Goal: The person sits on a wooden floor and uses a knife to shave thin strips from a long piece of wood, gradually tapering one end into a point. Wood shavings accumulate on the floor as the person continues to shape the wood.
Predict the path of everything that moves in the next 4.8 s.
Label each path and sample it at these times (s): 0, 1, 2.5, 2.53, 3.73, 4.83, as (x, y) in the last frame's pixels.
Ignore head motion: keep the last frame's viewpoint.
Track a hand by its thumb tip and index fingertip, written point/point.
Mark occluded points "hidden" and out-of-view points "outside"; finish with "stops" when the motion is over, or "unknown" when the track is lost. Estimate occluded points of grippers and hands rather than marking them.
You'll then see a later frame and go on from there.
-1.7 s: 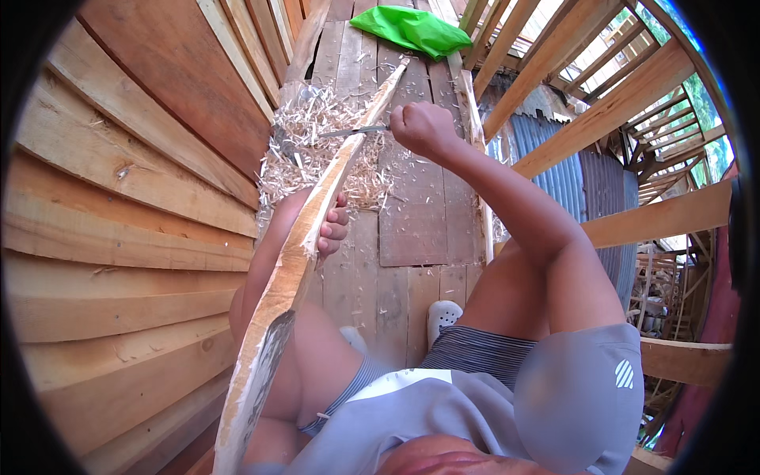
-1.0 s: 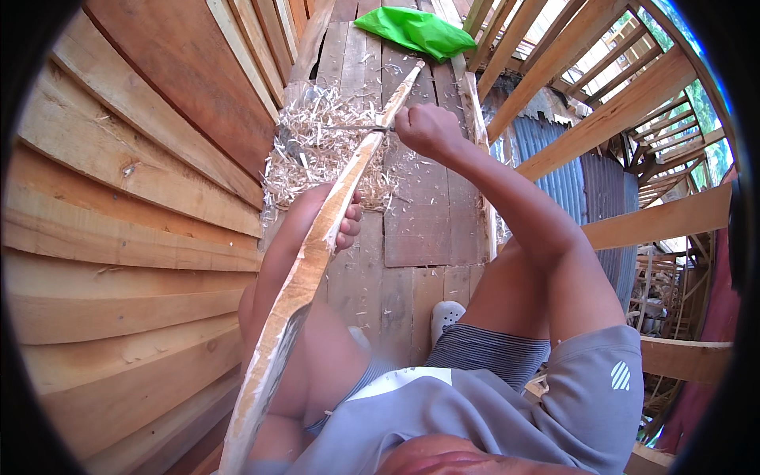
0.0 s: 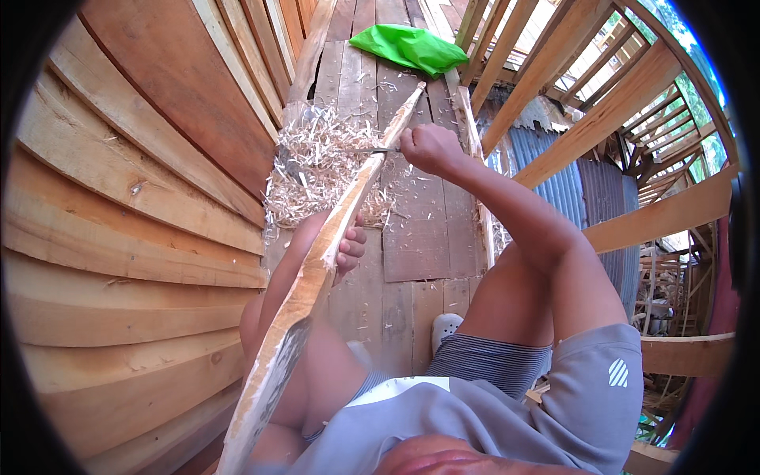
long tapered wooden stave: (321, 259) (328, 279) (322, 278) (322, 279) (325, 273) (335, 257)
steel knife with dark handle: (380, 150) hidden (377, 162) (377, 163) (392, 155) (427, 121)
left hand: (341, 207)/(354, 218) (347, 231)/(357, 244) (349, 228)/(362, 241) (348, 228)/(362, 241) (355, 219)/(371, 228) (348, 202)/(367, 222)
right hand: (400, 139)/(410, 153) (463, 109)/(475, 127) (399, 161)/(409, 181) (396, 164)/(407, 187) (404, 157)/(420, 184) (427, 135)/(430, 152)

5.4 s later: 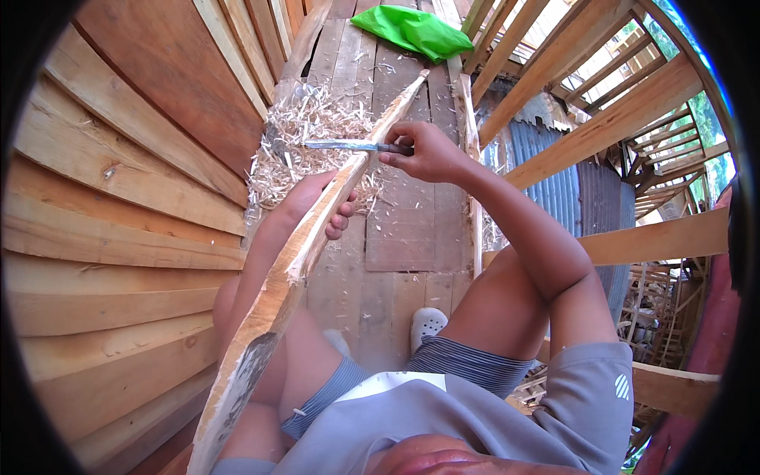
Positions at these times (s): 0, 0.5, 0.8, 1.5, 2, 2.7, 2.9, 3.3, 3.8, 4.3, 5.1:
long tapered wooden stave: (299, 249) (302, 261) (300, 266) (291, 263) (286, 270) (296, 263) (295, 264) (297, 276) hidden hidden hidden
steel knife with dark handle: (361, 146) (351, 164) (356, 160) (359, 160) (363, 145) (356, 159) (358, 145) (360, 160) (403, 119) (405, 126) (372, 153)
left hand: (341, 169)/(351, 196) (329, 183)/(345, 211) (326, 188)/(343, 219) (320, 192)/(337, 217) (312, 191)/(331, 214) (328, 196)/(341, 211) (336, 189)/(345, 205) (331, 197)/(341, 213) unknown
right hand: (384, 140)/(395, 152) (386, 156)/(399, 168) (386, 158)/(397, 171) (387, 155)/(398, 175) (394, 144)/(404, 161) (386, 145)/(399, 165) (396, 130)/(411, 152) (390, 154)/(405, 170) (421, 114)/(437, 140) (431, 123)/(440, 141) (401, 135)/(420, 157)

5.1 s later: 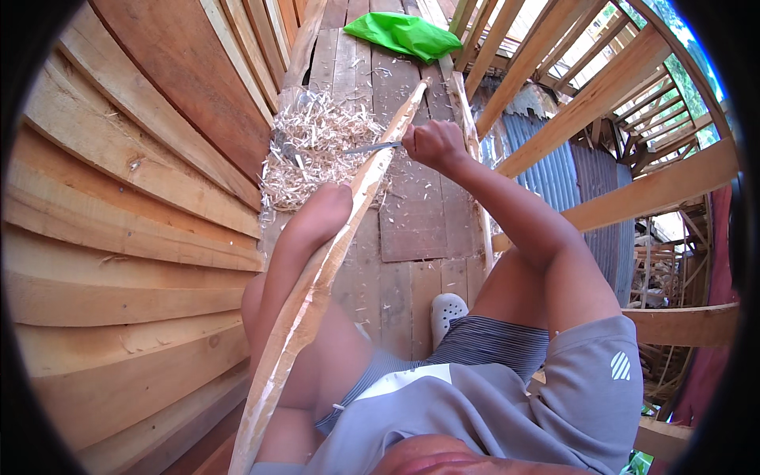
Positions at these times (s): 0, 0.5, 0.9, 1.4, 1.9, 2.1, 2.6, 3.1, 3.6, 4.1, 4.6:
long tapered wooden stave: hidden hidden hidden hidden hidden hidden hidden hidden (325, 226) (349, 216) (323, 219)
steel knife with dark handle: (382, 146) (410, 123) (385, 148) (384, 147) (397, 136) (389, 134) (392, 137) (426, 99) (446, 90) (384, 135) (363, 135)
right hand: (408, 128)/(426, 147) (420, 112)/(438, 136) (411, 132)/(424, 145) (402, 141)/(421, 142) (417, 131)/(422, 142) (400, 137)/(415, 151) (398, 140)/(416, 157) (426, 104)/(441, 126) (450, 106)/(453, 109) (409, 123)/(425, 150) (391, 120)/(410, 144)

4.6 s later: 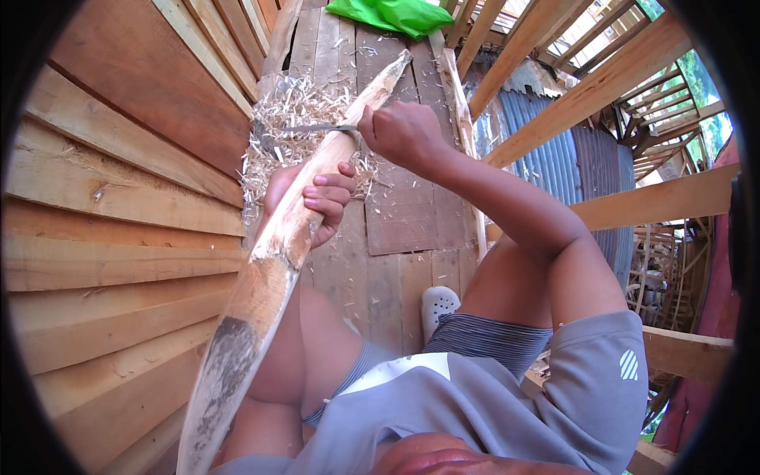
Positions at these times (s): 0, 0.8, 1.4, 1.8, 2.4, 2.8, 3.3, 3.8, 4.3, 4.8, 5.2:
long tapered wooden stave: (289, 232) (302, 245) (292, 241) (276, 242) (291, 258) (296, 248) (300, 246) (298, 250) (296, 257) (282, 257) (281, 253)
steel knife with dark handle: (335, 127) (392, 94) (343, 136) (320, 142) (326, 149) (360, 125) (360, 119) (372, 105) (382, 103) (332, 146) (358, 120)
left hand: (323, 160)/(339, 164) (332, 177)/(353, 183) (320, 179)/(335, 185) (311, 183)/(328, 186) (319, 188)/(335, 192) (329, 180)/(344, 183) (330, 179)/(347, 184) (330, 186)/(346, 189) (328, 194)/(344, 199) (310, 194)/(326, 197) (311, 189)/(331, 188)
right hand: (365, 109)/(388, 133) (405, 95)/(422, 116) (366, 117)/(389, 137) (351, 127)/(381, 154) (351, 125)/(380, 148) (381, 106)/(405, 128) (382, 101)/(404, 123) (385, 88)/(406, 111) (396, 92)/(414, 114) (358, 129)/(383, 150) (376, 111)/(395, 136)

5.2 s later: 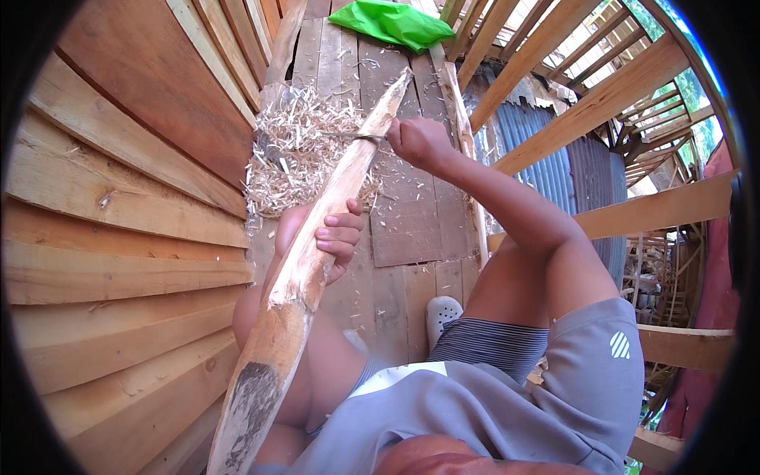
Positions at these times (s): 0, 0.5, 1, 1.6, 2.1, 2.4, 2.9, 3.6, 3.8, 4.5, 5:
long tapered wooden stave: (302, 267) (300, 274) (301, 275) (298, 281) (304, 274) (321, 261) (309, 269) (315, 252) (309, 255) (297, 275) (292, 274)
steel knife with dark handle: (368, 137) (347, 162) (334, 154) (338, 157) (370, 129) (383, 123) (376, 141) (362, 142) (355, 150) (346, 150) (357, 138)
left hand: (331, 203)/(351, 203) (324, 204)/(342, 206) (327, 205)/(344, 210) (322, 208)/(340, 216) (327, 202)/(368, 207) (328, 181)/(372, 202) (318, 195)/(351, 217) (317, 193)/(352, 204) (316, 194)/(350, 204) (306, 195)/(341, 208) (300, 201)/(339, 216)
right hand: (387, 128)/(403, 152) (375, 132)/(397, 153) (362, 135)/(385, 158) (362, 141)/(384, 162) (385, 120)/(401, 140) (390, 125)/(408, 140) (385, 138)/(399, 159) (384, 139)/(398, 159) (378, 145)/(392, 163) (376, 143)/(392, 157) (381, 127)/(395, 145)

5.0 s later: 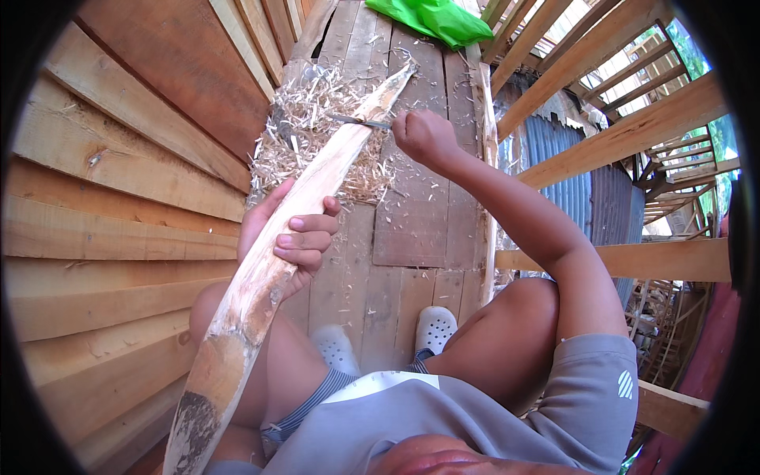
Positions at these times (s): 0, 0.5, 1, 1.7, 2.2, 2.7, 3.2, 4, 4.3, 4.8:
long tapered wooden stave: (271, 261) (274, 274) (291, 272) (280, 280) (281, 304) (285, 320) (285, 311) (290, 332) (290, 326) (284, 293)
steel knife with dark handle: (373, 123) (339, 148) (363, 133) (392, 117) (383, 142) (348, 189) (366, 147) (398, 125) (408, 118) (388, 122)
left hand: (292, 182)/(331, 205) (313, 191)/(342, 199) (324, 202)/(348, 214) (323, 193)/(339, 200) (344, 236)/(341, 234) (333, 261)/(348, 256) (326, 249)/(348, 245) (341, 277)/(357, 273) (338, 275)/(347, 264) (328, 203)/(350, 233)
right hand: (400, 115)/(413, 136) (378, 129)/(399, 149) (439, 117)/(448, 126) (403, 126)/(412, 138) (398, 136)/(419, 161) (377, 169)/(401, 193) (394, 133)/(412, 151) (466, 104)/(475, 116) (414, 126)/(425, 137) (395, 132)/(407, 157)

